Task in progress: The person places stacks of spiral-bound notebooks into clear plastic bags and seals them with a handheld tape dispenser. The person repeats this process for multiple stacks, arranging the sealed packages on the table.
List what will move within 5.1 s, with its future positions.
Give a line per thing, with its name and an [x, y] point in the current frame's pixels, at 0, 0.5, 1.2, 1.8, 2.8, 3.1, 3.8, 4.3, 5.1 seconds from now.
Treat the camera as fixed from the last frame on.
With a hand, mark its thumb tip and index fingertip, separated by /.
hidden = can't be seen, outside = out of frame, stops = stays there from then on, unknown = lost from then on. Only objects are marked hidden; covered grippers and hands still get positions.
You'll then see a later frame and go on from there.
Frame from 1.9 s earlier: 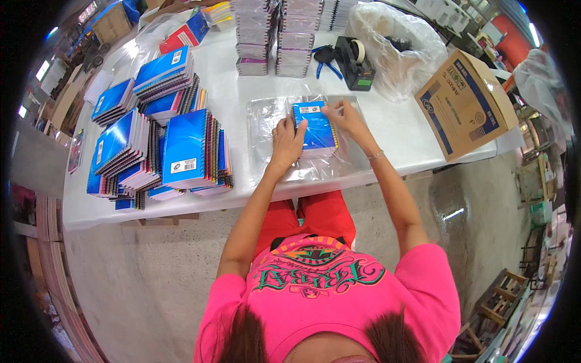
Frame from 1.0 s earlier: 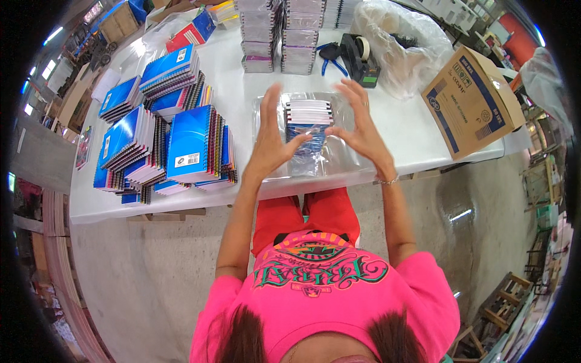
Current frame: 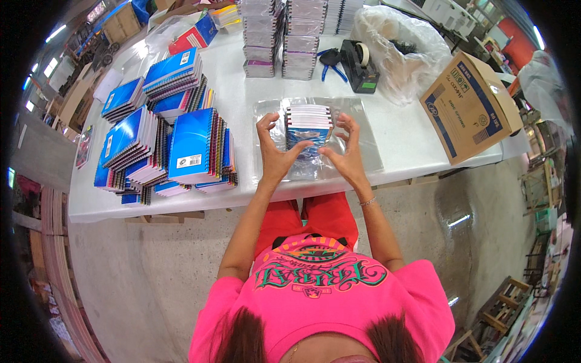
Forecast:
left hand: [311, 143]/[276, 115] [314, 136]/[299, 111] [305, 119]/[303, 107] [307, 115]/[309, 103] [304, 134]/[308, 128] [308, 131]/[312, 127] [305, 130]/[306, 127] [301, 136]/[307, 135] [308, 137]/[318, 109]
right hand: [318, 150]/[342, 114] [315, 143]/[331, 113] [321, 119]/[321, 111] [321, 113]/[314, 105] [334, 113]/[328, 108] [382, 67]/[380, 73] [377, 81]/[376, 87] [345, 114]/[343, 121] [315, 125]/[320, 134]

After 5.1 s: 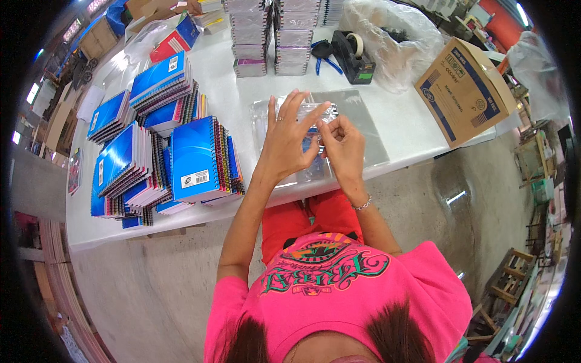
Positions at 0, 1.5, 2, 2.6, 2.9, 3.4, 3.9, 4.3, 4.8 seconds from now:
left hand: [313, 137]/[322, 107] [324, 145]/[295, 113] [297, 149]/[293, 94] [296, 87]/[295, 79] [265, 67]/[264, 55] [309, 140]/[293, 116] [312, 138]/[302, 120] [311, 131]/[304, 127] [304, 115]/[290, 97]
right hand: [319, 123]/[325, 133] [315, 156]/[319, 114] [338, 143]/[334, 97] [317, 99]/[305, 82] [347, 63]/[339, 56] [324, 154]/[330, 113] [323, 147]/[326, 115] [319, 130]/[317, 121] [317, 109]/[310, 99]

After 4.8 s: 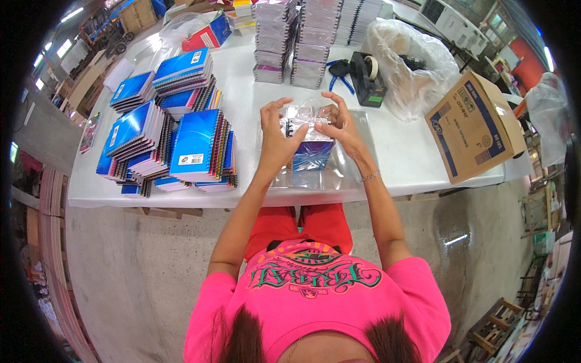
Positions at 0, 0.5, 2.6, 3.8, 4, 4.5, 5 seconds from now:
left hand: [305, 124]/[295, 106] [309, 130]/[310, 124] [312, 148]/[312, 146] [314, 153]/[318, 144] [316, 156]/[321, 126] [311, 155]/[320, 128] [297, 163]/[270, 126]
right hand: [318, 121]/[315, 111] [320, 125]/[312, 120] [383, 110]/[383, 115] [324, 140]/[330, 152] [322, 140]/[330, 152] [317, 152]/[339, 156] [311, 149]/[302, 113]

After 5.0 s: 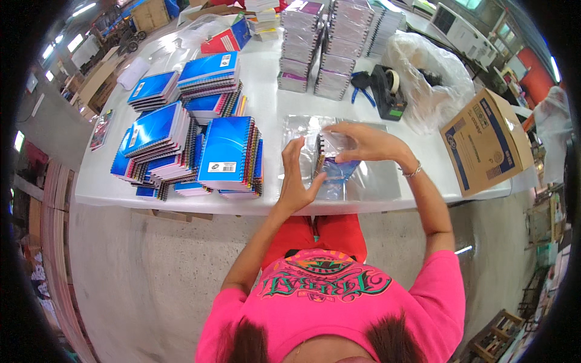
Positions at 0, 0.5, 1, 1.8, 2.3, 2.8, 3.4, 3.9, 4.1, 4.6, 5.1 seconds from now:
stack of blue spiral notebooks in clear plastic: [338, 156] [296, 6] [301, 3] [307, 2] hidden hidden hidden hidden hidden hidden hidden
stack of blue spiral notebooks: [210, 74] [210, 74] [210, 74] [225, 69] [340, 132] [348, 155] [345, 157] [346, 157] [345, 156] [349, 163] [343, 167]
left hand: [323, 174]/[299, 137] [308, 182]/[293, 158] [312, 184]/[309, 164] [295, 146]/[272, 127] [344, 140]/[319, 102] [343, 169]/[326, 127] [336, 170]/[318, 133] [336, 169]/[319, 133] [336, 170]/[319, 134] [337, 181]/[331, 148] [338, 187]/[324, 143]
right hand: [339, 162]/[329, 126] [312, 8]/outside [294, 14]/outside [246, 56]/[245, 62] [347, 158]/[357, 131] [353, 172]/[360, 139] [351, 178]/[358, 139] [351, 177]/[358, 140] [352, 177]/[357, 140] [360, 172]/[364, 146] [358, 177]/[370, 146]

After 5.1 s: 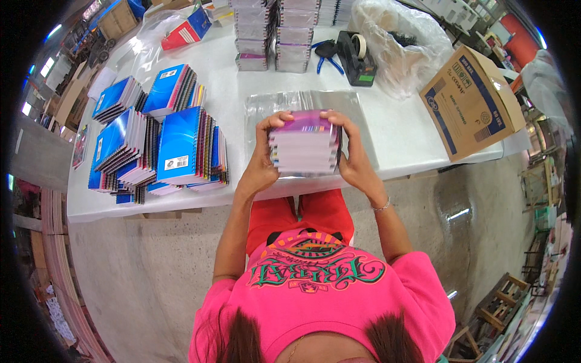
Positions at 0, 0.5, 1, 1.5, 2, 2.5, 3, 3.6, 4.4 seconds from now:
stack of blue spiral notebooks: [304, 142] [314, 118] [314, 125] stops
left hand: [304, 164]/[282, 119] [310, 113]/[303, 115] [308, 116]/[301, 116] [306, 114]/[295, 113] [276, 126]/[249, 117] [267, 131]/[251, 121] [266, 131]/[256, 120] [269, 125]/[262, 121] [282, 103]/[279, 109]
right hand: [326, 151]/[333, 115] [330, 117]/[326, 119] [325, 124]/[322, 118] [325, 123]/[327, 116] [353, 135]/[368, 125] [352, 139]/[356, 126] [356, 133]/[377, 117] [362, 126]/[365, 126] [348, 112]/[350, 117]

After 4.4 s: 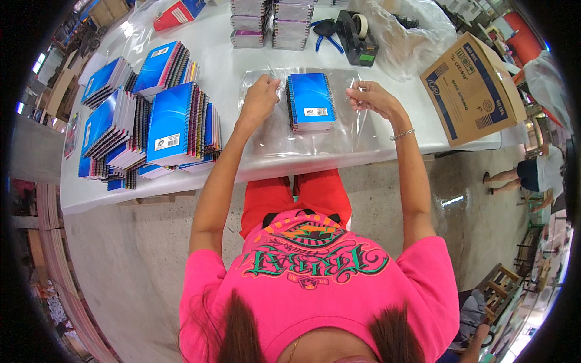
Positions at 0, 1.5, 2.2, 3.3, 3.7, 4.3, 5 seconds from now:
left hand: [277, 80]/[274, 87] [306, 115]/[303, 83] [308, 114]/[304, 81] [303, 97]/[297, 75] [297, 102]/[294, 86] [301, 106]/[296, 90] [306, 106]/[301, 89]
right hand: [346, 90]/[349, 96] [317, 87]/[318, 91] [306, 88]/[308, 88] [303, 109]/[299, 84] [300, 107]/[300, 82] [363, 35]/[367, 44] [375, 60]/[376, 64]

